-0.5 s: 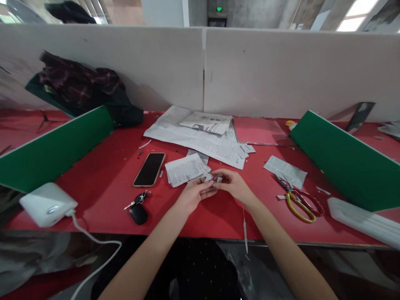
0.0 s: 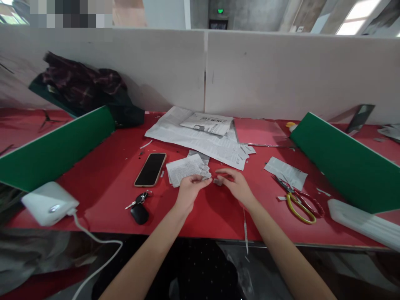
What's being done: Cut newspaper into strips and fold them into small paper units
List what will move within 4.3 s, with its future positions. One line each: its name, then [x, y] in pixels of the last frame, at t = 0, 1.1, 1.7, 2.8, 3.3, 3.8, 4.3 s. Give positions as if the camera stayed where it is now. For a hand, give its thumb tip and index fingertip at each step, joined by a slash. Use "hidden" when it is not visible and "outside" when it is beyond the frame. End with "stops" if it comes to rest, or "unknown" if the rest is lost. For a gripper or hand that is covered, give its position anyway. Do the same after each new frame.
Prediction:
small folded paper unit: [207, 176] [223, 175] [206, 175] [215, 180] [250, 192] [256, 200] [245, 198]
small folded paper unit: [218, 181] hidden hidden hidden outside stops
left hand: [212, 180]/[207, 181] [224, 181]/[222, 173] [206, 179]/[210, 177] [215, 175]/[215, 176] [249, 190]/[245, 188] [253, 197]/[251, 198] [244, 195]/[241, 195]

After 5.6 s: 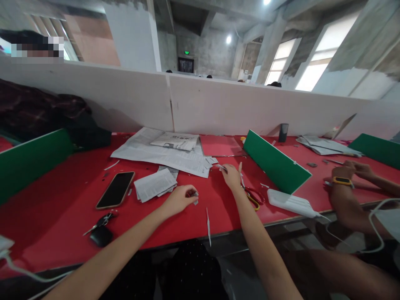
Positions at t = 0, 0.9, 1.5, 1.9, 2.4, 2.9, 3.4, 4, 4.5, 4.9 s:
small folded paper unit: [195, 198] [198, 181] stops
rectangular newspaper piece: [233, 169] [224, 171] [207, 187] [210, 197] [203, 190] [201, 191] [202, 190] [200, 204] [198, 206] [200, 204]
left hand: [198, 197]/[198, 196] [193, 181]/[196, 172] [199, 188]/[201, 183] [194, 192]/[202, 188] [200, 192]/[201, 193] [199, 192]/[200, 194] [200, 193]/[201, 194] [205, 190]/[206, 192] [206, 192]/[205, 191] [204, 189]/[204, 188]
right hand: [223, 169]/[222, 169] [232, 165]/[230, 166] [219, 185]/[213, 182] [224, 196]/[218, 195] [217, 178]/[211, 176] [211, 184]/[210, 179] [212, 184]/[212, 178] [211, 185]/[211, 180] [208, 188]/[208, 182] [208, 190]/[208, 185]

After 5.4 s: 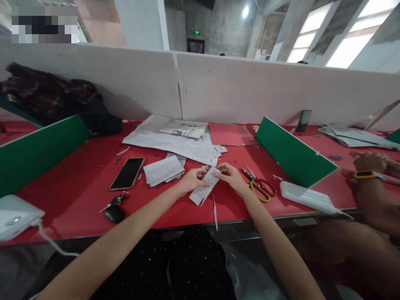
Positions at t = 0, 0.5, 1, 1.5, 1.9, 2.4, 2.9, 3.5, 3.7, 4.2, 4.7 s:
rectangular newspaper piece: [205, 187] [206, 180] [205, 173] [208, 184] [207, 189] [205, 190] [210, 187] [221, 186] [220, 185] [216, 189] [216, 188]
left hand: [214, 185]/[213, 176] [210, 178]/[209, 168] [202, 172]/[198, 157] [199, 174]/[204, 165] [196, 181]/[205, 174] [196, 182]/[206, 177] [204, 184]/[206, 177] [221, 185]/[221, 182] [219, 191]/[217, 185] [219, 187]/[215, 189] [212, 189]/[211, 184]
right hand: [216, 174]/[217, 170] [219, 172]/[220, 163] [219, 171]/[223, 162] [218, 172]/[219, 163] [218, 174]/[218, 174] [221, 168]/[225, 175] [224, 184]/[221, 182] [237, 180]/[232, 174] [237, 176]/[232, 169] [230, 188]/[231, 180] [231, 188]/[231, 181]

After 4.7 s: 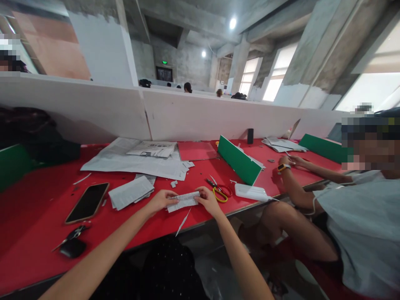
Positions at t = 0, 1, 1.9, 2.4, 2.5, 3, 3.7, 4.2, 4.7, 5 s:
rectangular newspaper piece: [184, 201] [182, 202] [186, 193] [184, 198] [184, 200] [185, 203] [186, 204] [188, 204] stops
left hand: [180, 202]/[180, 199] [177, 202]/[178, 197] [178, 195]/[174, 201] [179, 198]/[177, 201] [179, 196]/[176, 201] [180, 201]/[176, 207] [177, 204]/[182, 202] [172, 207]/[179, 207] [176, 210]/[179, 212] [176, 214]/[178, 213]
right hand: [196, 198]/[196, 192] [195, 200]/[195, 194] [195, 196]/[196, 191] [193, 199]/[196, 198] [193, 198]/[195, 199] [197, 196]/[196, 195] [198, 199]/[196, 198] [202, 201]/[198, 200] [203, 202]/[200, 204] [203, 204]/[199, 206]

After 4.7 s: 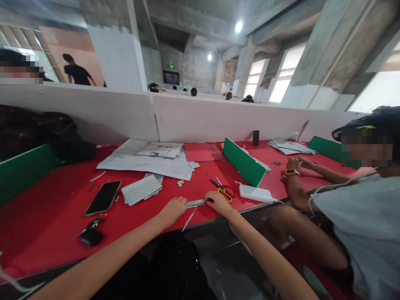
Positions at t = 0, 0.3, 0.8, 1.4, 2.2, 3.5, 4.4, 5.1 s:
rectangular newspaper piece: [195, 203] [194, 204] [194, 204] [187, 206] [186, 204] [186, 204] [190, 207] [192, 207]
right hand: [208, 200]/[205, 202] [208, 202]/[204, 204] [206, 200]/[202, 197] [191, 205]/[189, 205] [192, 204]/[190, 201] [190, 206]/[189, 202] [200, 208]/[196, 206] [201, 209]/[196, 206]

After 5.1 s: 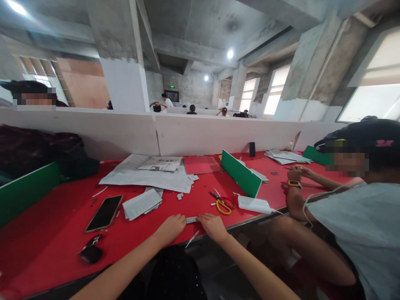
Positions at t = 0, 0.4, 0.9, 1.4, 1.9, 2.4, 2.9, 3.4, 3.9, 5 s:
rectangular newspaper piece: [191, 220] [191, 220] [192, 221] [191, 220] [192, 212] [191, 214] [189, 216] [186, 225] [191, 222] [186, 226]
left hand: [182, 224]/[184, 225] [184, 225]/[185, 226] [184, 223]/[184, 226] [188, 221]/[187, 218] [189, 214]/[187, 220] [189, 214]/[188, 218] [188, 220]/[186, 220] [196, 218]/[194, 227] [198, 217]/[197, 226] [196, 215]/[193, 223]
right hand: [201, 222]/[196, 219] [202, 222]/[196, 219] [205, 222]/[200, 222] [199, 222]/[197, 218] [197, 212]/[198, 209] [197, 211]/[199, 209] [198, 211]/[197, 210] [196, 215]/[194, 212] [198, 207]/[197, 211] [196, 207]/[194, 207]

